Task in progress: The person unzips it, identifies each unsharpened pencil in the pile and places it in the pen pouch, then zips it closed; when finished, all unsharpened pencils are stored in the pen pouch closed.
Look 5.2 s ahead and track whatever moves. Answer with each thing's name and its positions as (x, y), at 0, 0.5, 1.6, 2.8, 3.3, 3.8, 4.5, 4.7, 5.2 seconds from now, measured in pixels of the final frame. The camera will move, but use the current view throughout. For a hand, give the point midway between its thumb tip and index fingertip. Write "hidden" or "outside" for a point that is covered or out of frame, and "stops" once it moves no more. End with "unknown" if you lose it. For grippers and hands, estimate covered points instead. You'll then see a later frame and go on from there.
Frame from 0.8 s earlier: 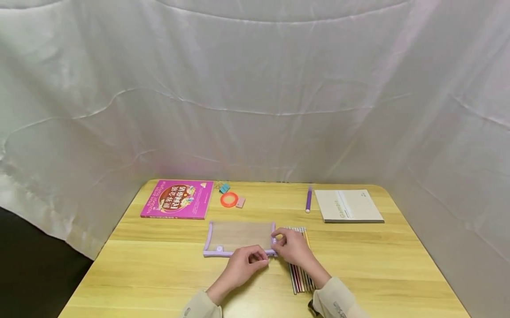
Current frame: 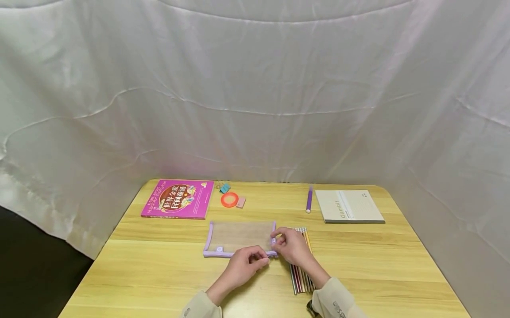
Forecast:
clear mesh pen pouch with purple trim: (241, 238) (242, 239) (244, 239) (249, 236) (249, 237) (249, 237) (248, 241) (248, 244) (249, 246)
left hand: (270, 261) (268, 261) (258, 259) (204, 254) (208, 256) (234, 247) (237, 250) (238, 253) (240, 256)
right hand: (273, 242) (274, 243) (278, 242) (283, 238) (281, 239) (280, 239) (279, 234) (283, 232) (309, 229)

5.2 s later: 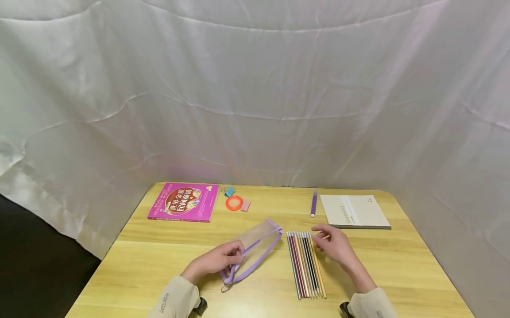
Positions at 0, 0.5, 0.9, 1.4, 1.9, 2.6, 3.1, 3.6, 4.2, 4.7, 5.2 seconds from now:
orange-yellow pencil: (319, 264) (319, 264) (318, 264) (319, 263) (319, 265) (318, 251) (307, 239) (288, 237) (271, 244) (267, 245) (264, 245)
left hand: (244, 259) (245, 258) (248, 259) (251, 260) (251, 260) (251, 261) (251, 260) (253, 260) (253, 258) (259, 254) (261, 251)
right hand: (313, 233) (315, 240) (315, 243) (318, 244) (316, 243) (323, 226) (317, 218) (299, 221) (281, 226) (278, 228) (273, 226)

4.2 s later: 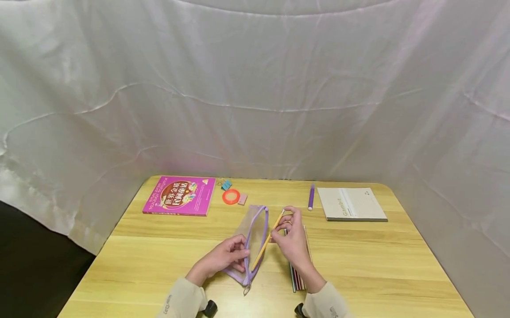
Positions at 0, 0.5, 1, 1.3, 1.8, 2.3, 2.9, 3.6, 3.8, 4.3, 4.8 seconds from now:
orange-yellow pencil: (269, 239) (265, 241) (261, 240) (259, 240) stops
pale gold pencil: (312, 258) (312, 258) (312, 258) (312, 258) (312, 258) (312, 258) (313, 256) (314, 255) (313, 253) (307, 242) (289, 233)
left hand: (250, 252) (257, 249) (258, 246) (257, 244) stops
right hand: (279, 221) (276, 222) (270, 221) (270, 220) (292, 218) (311, 234) (313, 235) (315, 233) (315, 232) (316, 220) (300, 215)

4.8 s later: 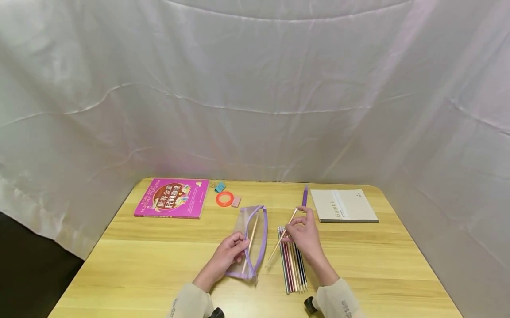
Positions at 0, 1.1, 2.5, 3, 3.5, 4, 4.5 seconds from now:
pale gold pencil: (283, 234) (266, 236) hidden hidden hidden hidden hidden
right hand: (293, 216) (277, 217) (301, 233) (291, 241) (292, 244) (289, 239) (290, 239)

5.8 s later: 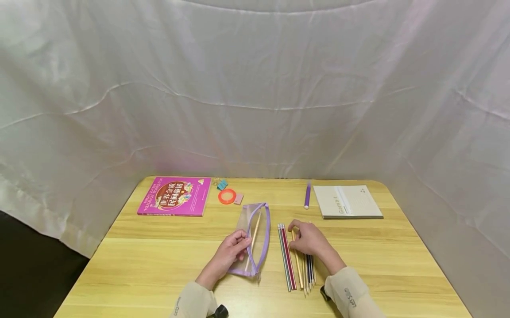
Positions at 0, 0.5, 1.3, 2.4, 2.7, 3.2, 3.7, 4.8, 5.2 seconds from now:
light yellow pencil: (297, 256) (298, 238) (275, 230) (258, 242) stops
red pencil: (290, 256) (290, 256) (290, 256) (290, 256) (290, 256) (290, 256) (289, 257) (291, 239) (278, 233)
right hand: (290, 238) (302, 218) (284, 214) (263, 231) (261, 231) (278, 223) (286, 236) (295, 216) (287, 213)

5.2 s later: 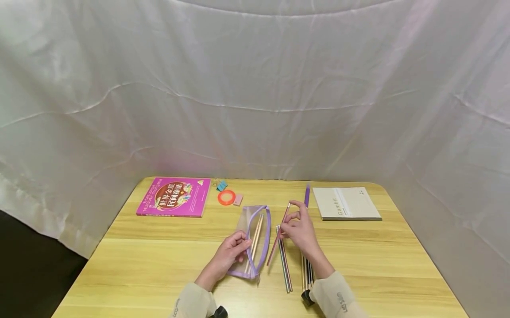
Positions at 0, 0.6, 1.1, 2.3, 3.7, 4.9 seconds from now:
red pencil: (278, 234) (265, 240) (261, 242) (258, 244) hidden hidden
dark red striped pencil: (286, 259) (286, 259) (286, 259) (286, 259) (284, 242) (265, 235)
right hand: (287, 214) (273, 220) (266, 224) (283, 234) (288, 218) (274, 217)

